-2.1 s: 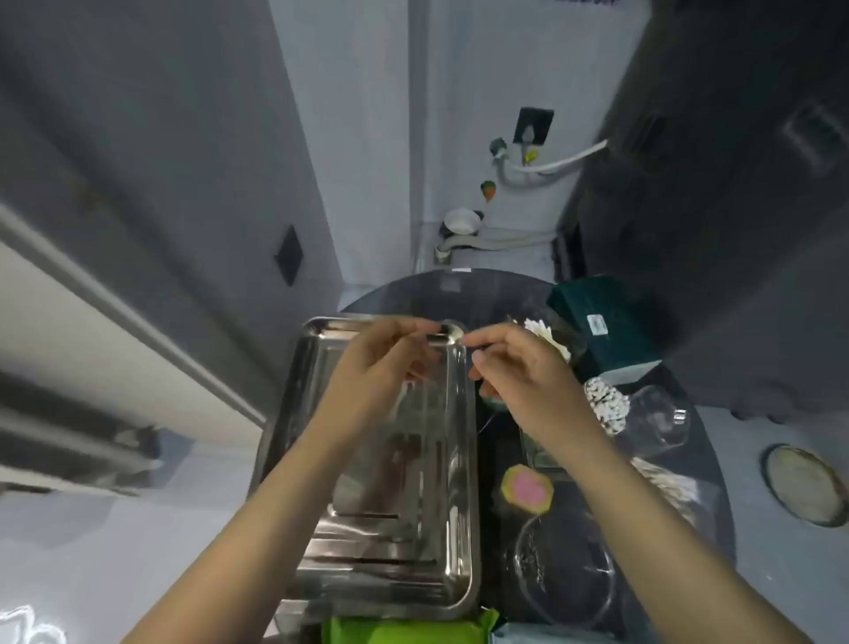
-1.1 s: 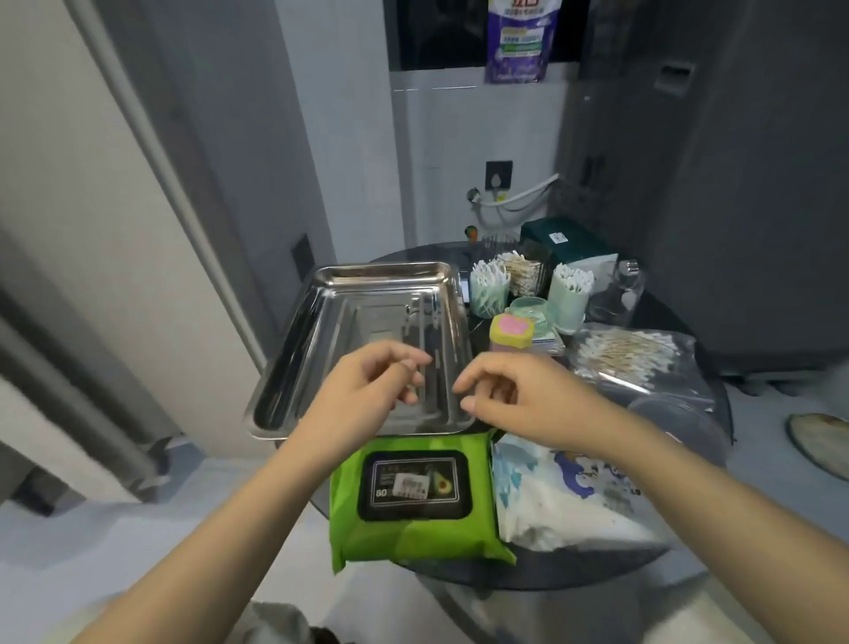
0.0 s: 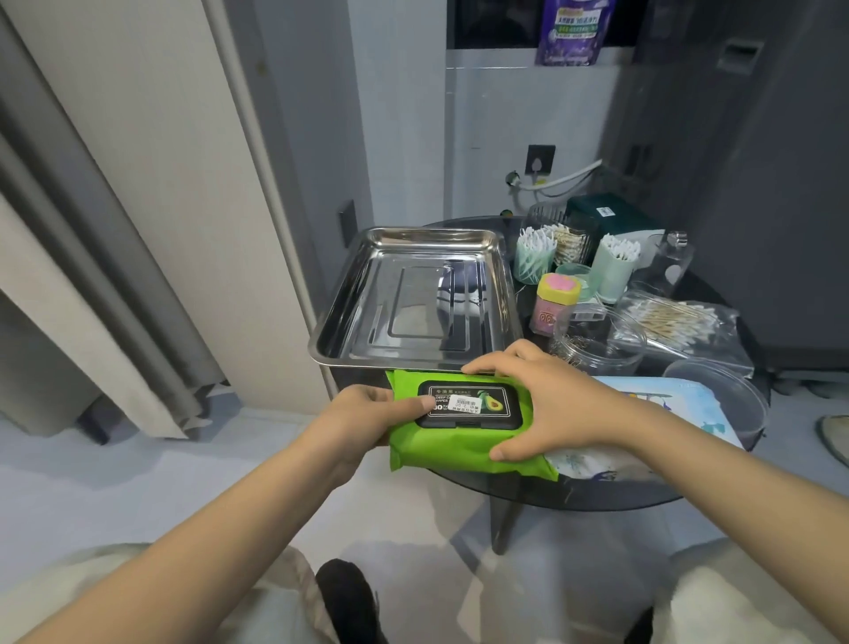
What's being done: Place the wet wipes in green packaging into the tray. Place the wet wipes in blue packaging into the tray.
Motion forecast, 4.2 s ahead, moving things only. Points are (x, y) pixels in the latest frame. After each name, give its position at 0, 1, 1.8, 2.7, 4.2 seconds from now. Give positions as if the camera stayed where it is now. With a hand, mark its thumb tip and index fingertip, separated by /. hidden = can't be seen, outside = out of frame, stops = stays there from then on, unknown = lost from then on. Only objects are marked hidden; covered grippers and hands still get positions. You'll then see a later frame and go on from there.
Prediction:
green wet wipes pack: (467, 420) (446, 306) (403, 239) (402, 247) (403, 247)
blue and white wet wipes pack: (650, 422) (650, 422) hidden hidden (609, 420)
left hand: (432, 406)/(429, 412) (418, 286)/(419, 287) (380, 214)/(373, 224) (383, 228)/(371, 222) (587, 406)/(537, 372)
right hand: (486, 458)/(456, 368) (462, 328)/(458, 257) (408, 248)/(411, 209) (409, 254)/(419, 211) (629, 400)/(674, 362)

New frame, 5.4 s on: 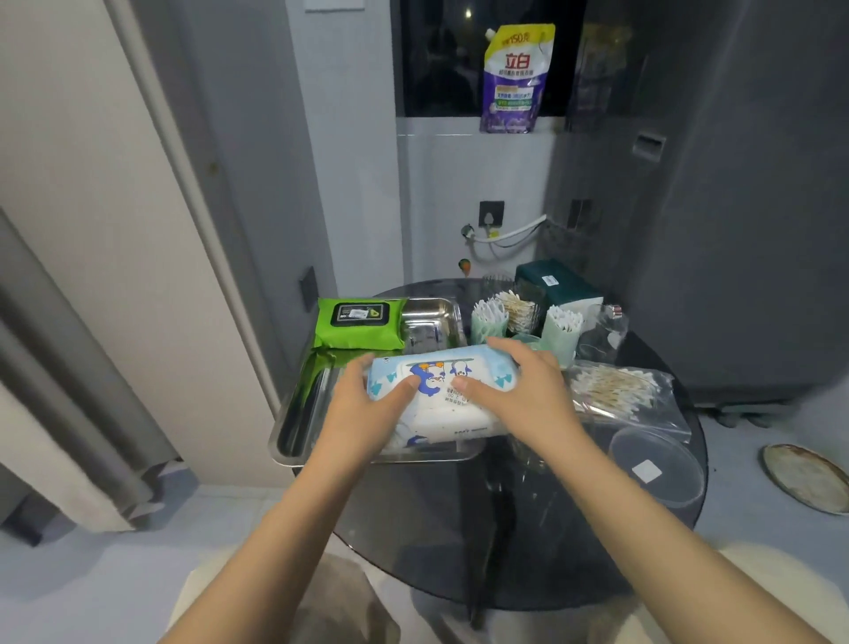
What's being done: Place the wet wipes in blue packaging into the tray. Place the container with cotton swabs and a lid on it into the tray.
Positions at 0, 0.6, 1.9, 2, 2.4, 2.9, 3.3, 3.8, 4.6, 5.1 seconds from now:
blue and white wet wipes pack: (440, 393) (350, 287) (354, 297) stops
translucent green swab container: (488, 320) (488, 320) (485, 320) (486, 321) (483, 320) (460, 304) (456, 330) (463, 340) (462, 347) (463, 347)
translucent green lid: (525, 341) (525, 341) (525, 341) (525, 341) (519, 341) (518, 333) (512, 301) (498, 292) (480, 314) (482, 315)
left hand: (415, 374)/(377, 349) (334, 277)/(329, 270) (498, 325)/(471, 289) (503, 330)/(471, 290) (499, 320)/(475, 295) (478, 303)/(450, 275) (482, 330)/(457, 297) (489, 349)/(467, 307) (493, 347)/(471, 304) (494, 349)/(476, 304)
right hand: (452, 378)/(484, 331) (356, 274)/(387, 257) (507, 321)/(515, 311) (508, 329)/(521, 315) (502, 349)/(516, 329) (500, 335)/(510, 322) (513, 281)/(505, 273) (501, 300)/(505, 285) (472, 327)/(477, 289) (469, 333)/(477, 290)

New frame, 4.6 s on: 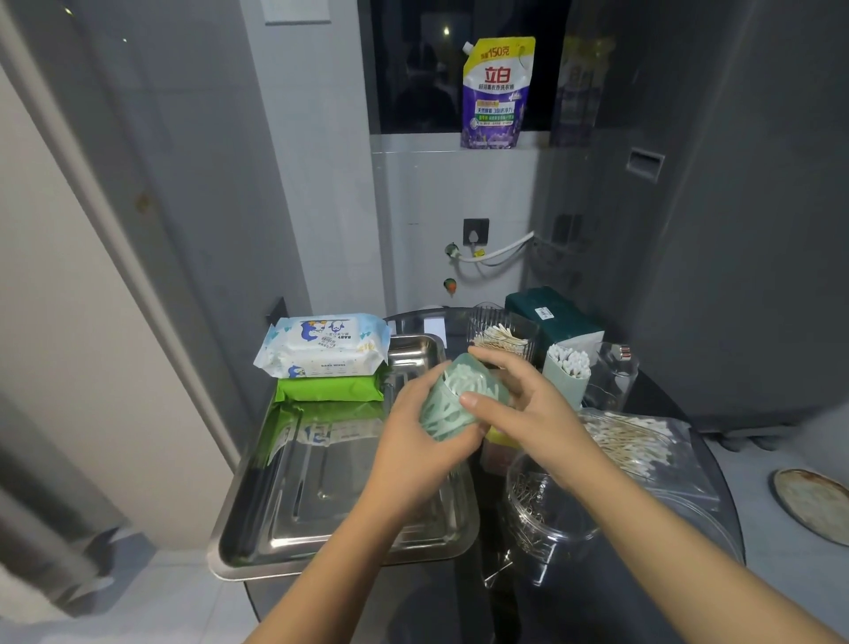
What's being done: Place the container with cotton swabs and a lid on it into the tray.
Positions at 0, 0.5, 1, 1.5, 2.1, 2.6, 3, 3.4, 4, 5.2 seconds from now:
translucent green swab container: (450, 414) (451, 414) (451, 416) (451, 414) (454, 420) (451, 408) (432, 417) (393, 434) (315, 427) (290, 423)
translucent green lid: (471, 381) (474, 382) (472, 387) (464, 377) (457, 387) (451, 372) (423, 387) (388, 407) (312, 404) (288, 398)
left hand: (488, 424)/(459, 364) (490, 425)/(465, 364) (493, 427)/(460, 365) (476, 409)/(453, 352) (450, 381)/(474, 379) (452, 376)/(462, 361) (442, 412)/(430, 343) (406, 431)/(400, 371) (341, 414)/(317, 375) (382, 399)/(377, 385)
right hand: (462, 398)/(466, 346) (458, 406)/(466, 348) (469, 407)/(461, 357) (481, 364)/(450, 367) (465, 391)/(443, 384) (463, 368)/(439, 368) (432, 380)/(424, 386) (385, 374)/(380, 392) (348, 393)/(337, 407) (451, 407)/(443, 387)

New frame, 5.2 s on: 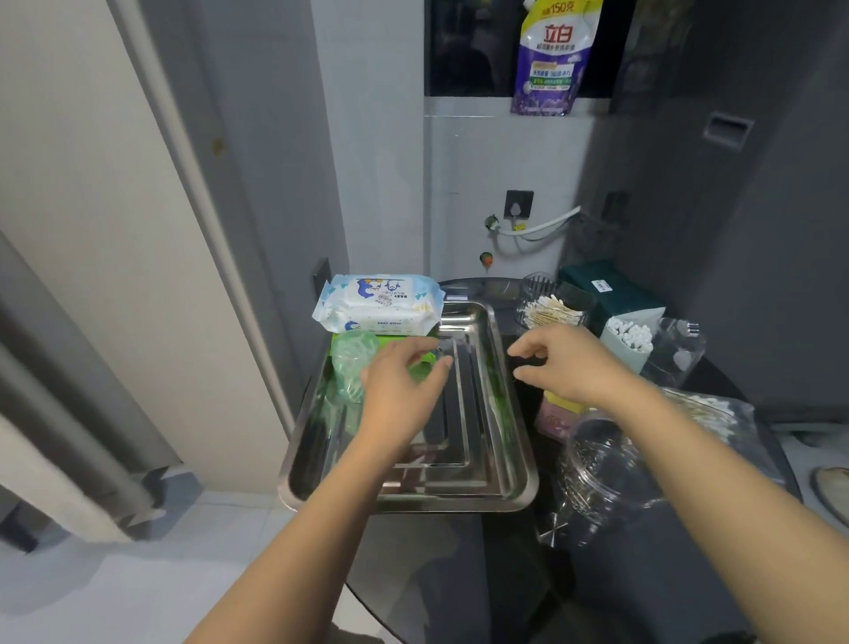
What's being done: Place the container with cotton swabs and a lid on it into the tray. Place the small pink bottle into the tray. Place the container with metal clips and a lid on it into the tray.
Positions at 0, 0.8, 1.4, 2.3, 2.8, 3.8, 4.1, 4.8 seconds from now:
small pink bottle with yellow cap: (558, 413) (504, 362) (402, 363) stops
clear jar of metal clips: (609, 462) (609, 462) (609, 462) (609, 462) (637, 454) (646, 443) (655, 447) (650, 435)
clear round lid with sticker: hidden hidden hidden (743, 525) (743, 525) (743, 525) (742, 524) (711, 422)
left hand: (447, 356)/(441, 342) (494, 375)/(486, 342) (360, 353)/(352, 339) (514, 394)/(507, 377) (570, 415)/(570, 402) (588, 407)/(609, 411) (591, 408)/(613, 412) (579, 404)/(602, 407)
right hand: (514, 369)/(505, 350) (487, 349)/(490, 319) (401, 360)/(390, 329) (554, 419)/(546, 383) (596, 465)/(571, 377) (692, 515)/(686, 446) (708, 561)/(684, 459) (676, 421)/(677, 356)

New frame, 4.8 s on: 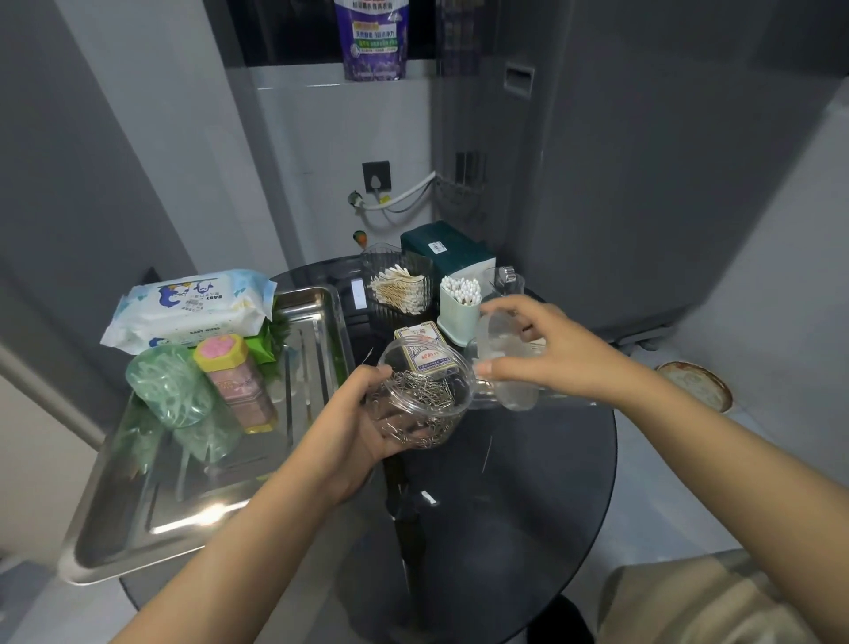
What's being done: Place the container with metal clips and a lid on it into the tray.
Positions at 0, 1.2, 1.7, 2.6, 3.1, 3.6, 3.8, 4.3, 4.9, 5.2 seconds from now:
clear jar of metal clips: (422, 393) (406, 387) (401, 388) (396, 393) (398, 389) (400, 391) (399, 392) (396, 387) (392, 387) (366, 375)
clear round lid with sticker: (508, 360) (420, 355) (414, 358) (417, 375) (420, 363) (421, 366) (419, 366) (418, 365) (410, 367) (393, 354)
left hand: (396, 372)/(417, 370) (372, 344)/(418, 349) (382, 343)/(424, 345) (385, 350)/(424, 356) (381, 337)/(425, 351) (383, 341)/(427, 357) (386, 345)/(427, 354) (386, 344)/(416, 343) (377, 342)/(418, 349) (357, 325)/(396, 331)
right hand: (475, 368)/(475, 305) (410, 402)/(411, 315) (404, 409)/(386, 310) (399, 407)/(387, 325) (419, 417)/(379, 311) (423, 414)/(379, 311) (416, 415)/(378, 311) (402, 385)/(388, 306) (395, 381)/(390, 321) (377, 405)/(370, 304)

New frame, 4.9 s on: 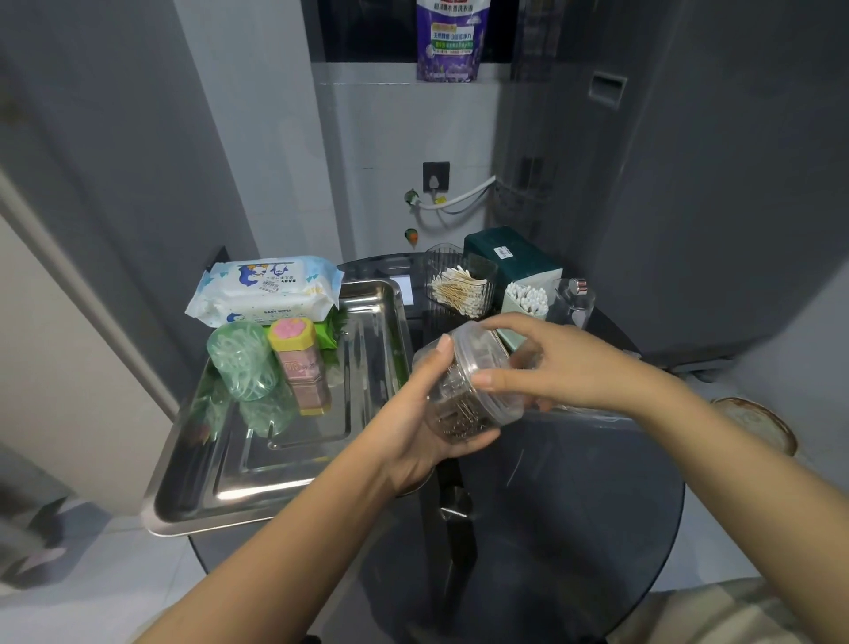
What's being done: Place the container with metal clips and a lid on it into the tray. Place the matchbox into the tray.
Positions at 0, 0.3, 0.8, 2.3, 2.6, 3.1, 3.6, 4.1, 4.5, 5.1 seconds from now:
clear jar of metal clips: (460, 389) (439, 374) (359, 315) (360, 306) stops
clear round lid with sticker: (488, 372) (471, 357) (388, 312) (387, 301) stops
small printed matchbox: hidden hidden hidden (478, 349) (478, 349) (478, 349) (478, 349) (479, 355) (438, 342) (376, 367)
left hand: (455, 342)/(489, 354) (439, 323)/(469, 333) (350, 286)/(376, 294) (332, 257)/(327, 264) (322, 267)/(328, 274) (320, 263)/(327, 256) (428, 318)/(436, 306) (469, 349)/(481, 339) (420, 342)/(425, 308) (346, 364)/(334, 359)
right hand: (477, 384)/(467, 323) (455, 405)/(452, 304) (367, 309)/(377, 297) (358, 286)/(382, 270) (340, 284)/(366, 266) (343, 285)/(357, 255) (472, 331)/(474, 321) (501, 345)/(495, 354) (461, 341)/(453, 340) (401, 357)/(403, 338)

